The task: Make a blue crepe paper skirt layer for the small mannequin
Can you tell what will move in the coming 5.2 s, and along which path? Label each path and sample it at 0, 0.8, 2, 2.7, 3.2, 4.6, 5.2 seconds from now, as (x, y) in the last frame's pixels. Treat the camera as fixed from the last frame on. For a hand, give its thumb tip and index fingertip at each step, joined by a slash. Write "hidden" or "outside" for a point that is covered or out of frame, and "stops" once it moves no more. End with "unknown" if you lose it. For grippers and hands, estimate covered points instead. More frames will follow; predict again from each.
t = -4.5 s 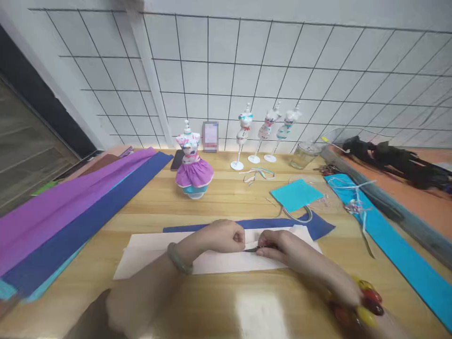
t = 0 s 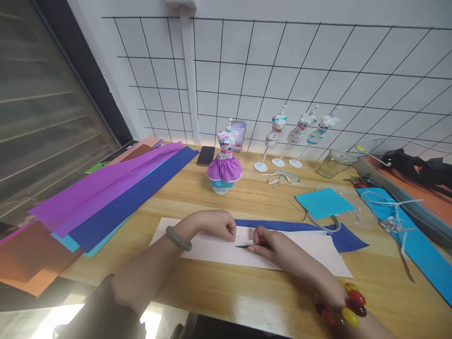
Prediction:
black thread snips: (244, 247) (239, 245) (233, 244) (225, 245) (221, 242) (207, 240) (208, 242)
wide pale pink crepe paper sheet: (244, 252) (242, 253) (243, 252) (247, 253) (248, 251) (251, 254) (254, 253)
left hand: (231, 241)/(231, 243) (229, 239)/(231, 243) (219, 240)/(221, 241) (219, 239)/(221, 242) (221, 241)/(222, 242) (205, 237)/(207, 241) (192, 236)/(196, 240)
right hand: (250, 247)/(259, 247) (243, 246)/(251, 246) (237, 246)/(247, 247) (230, 246)/(239, 246) (225, 244)/(232, 245) (212, 242)/(220, 242) (212, 242)/(219, 242)

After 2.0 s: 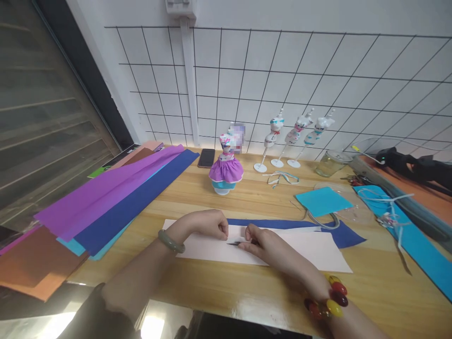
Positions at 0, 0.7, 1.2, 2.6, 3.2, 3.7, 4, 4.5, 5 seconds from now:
black thread snips: (237, 243) (230, 244) (225, 241) (212, 240) (213, 241) (204, 241) (202, 240) (199, 241) (197, 239)
wide pale pink crepe paper sheet: (247, 250) (251, 251) (252, 249) stops
left hand: (223, 239)/(225, 241) (223, 239)/(225, 241) (225, 240)/(226, 242) (209, 237)/(211, 240) (197, 236)/(200, 240) (195, 236)/(198, 240) (195, 237)/(198, 240) (196, 237)/(199, 239) (190, 236)/(194, 238)
right hand: (241, 244)/(250, 245) (235, 245)/(243, 245) (229, 243)/(236, 244) (216, 242)/(225, 241) (217, 242)/(223, 241) (209, 242)/(215, 239) (207, 241)/(213, 239) (204, 241)/(210, 239) (202, 240)/(208, 239)

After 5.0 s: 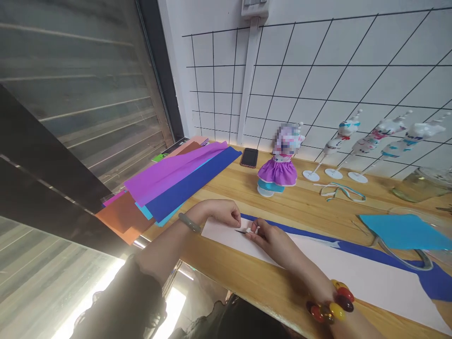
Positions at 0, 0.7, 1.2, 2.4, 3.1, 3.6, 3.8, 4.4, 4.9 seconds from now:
black thread snips: (243, 232) (237, 230) (237, 230) (228, 228) (222, 225) (219, 224) (218, 224) (251, 241) (287, 260)
wide pale pink crepe paper sheet: (309, 259) (305, 259) (305, 257) (301, 254) (298, 252) (297, 250) (296, 250) (296, 250) (290, 252)
left hand: (237, 227)/(239, 230) (235, 226)/(236, 231) (229, 226)/(231, 228) (219, 224)/(221, 225) (220, 223)/(222, 224) (219, 223)/(220, 225) (218, 223)/(219, 225) (217, 222)/(219, 225) (227, 217)/(219, 221)
right hand: (248, 233)/(253, 234) (241, 231)/(246, 232) (241, 231)/(246, 232) (233, 229)/(238, 228) (228, 226)/(231, 225) (224, 224)/(227, 222) (220, 223)/(223, 220) (216, 221)/(223, 216) (294, 267)/(285, 248)

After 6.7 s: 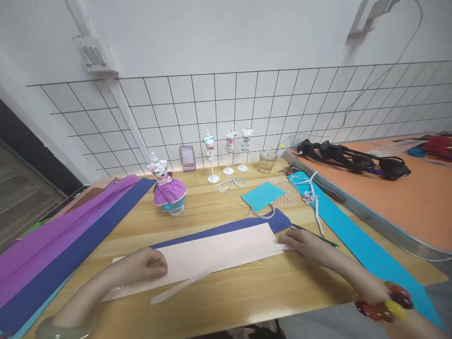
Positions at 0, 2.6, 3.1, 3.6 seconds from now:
wide pale pink crepe paper sheet: (208, 255) (257, 192) (250, 188) (239, 187)
thin pale pink paper strip: (208, 273) hidden hidden (272, 199)
left hand: (168, 268)/(164, 274) (221, 179)/(219, 187) (224, 186)/(222, 183) (239, 179)/(236, 173)

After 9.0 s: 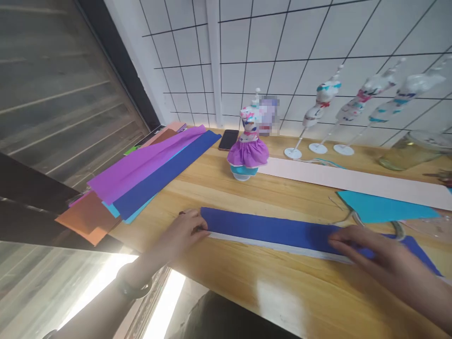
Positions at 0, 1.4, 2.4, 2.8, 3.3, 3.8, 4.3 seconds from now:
thin pale pink paper strip: (297, 250) (269, 263) (272, 184) (273, 182) (281, 183) stops
turquoise paper square: (385, 208) (385, 208) (385, 208) (385, 208) (393, 198) outside outside
left hand: (209, 231)/(207, 233) (193, 230)/(195, 237) (209, 179)/(208, 177) (208, 178)/(206, 175) (229, 194)/(229, 187) (268, 203)/(268, 200) (322, 183)/(322, 187)

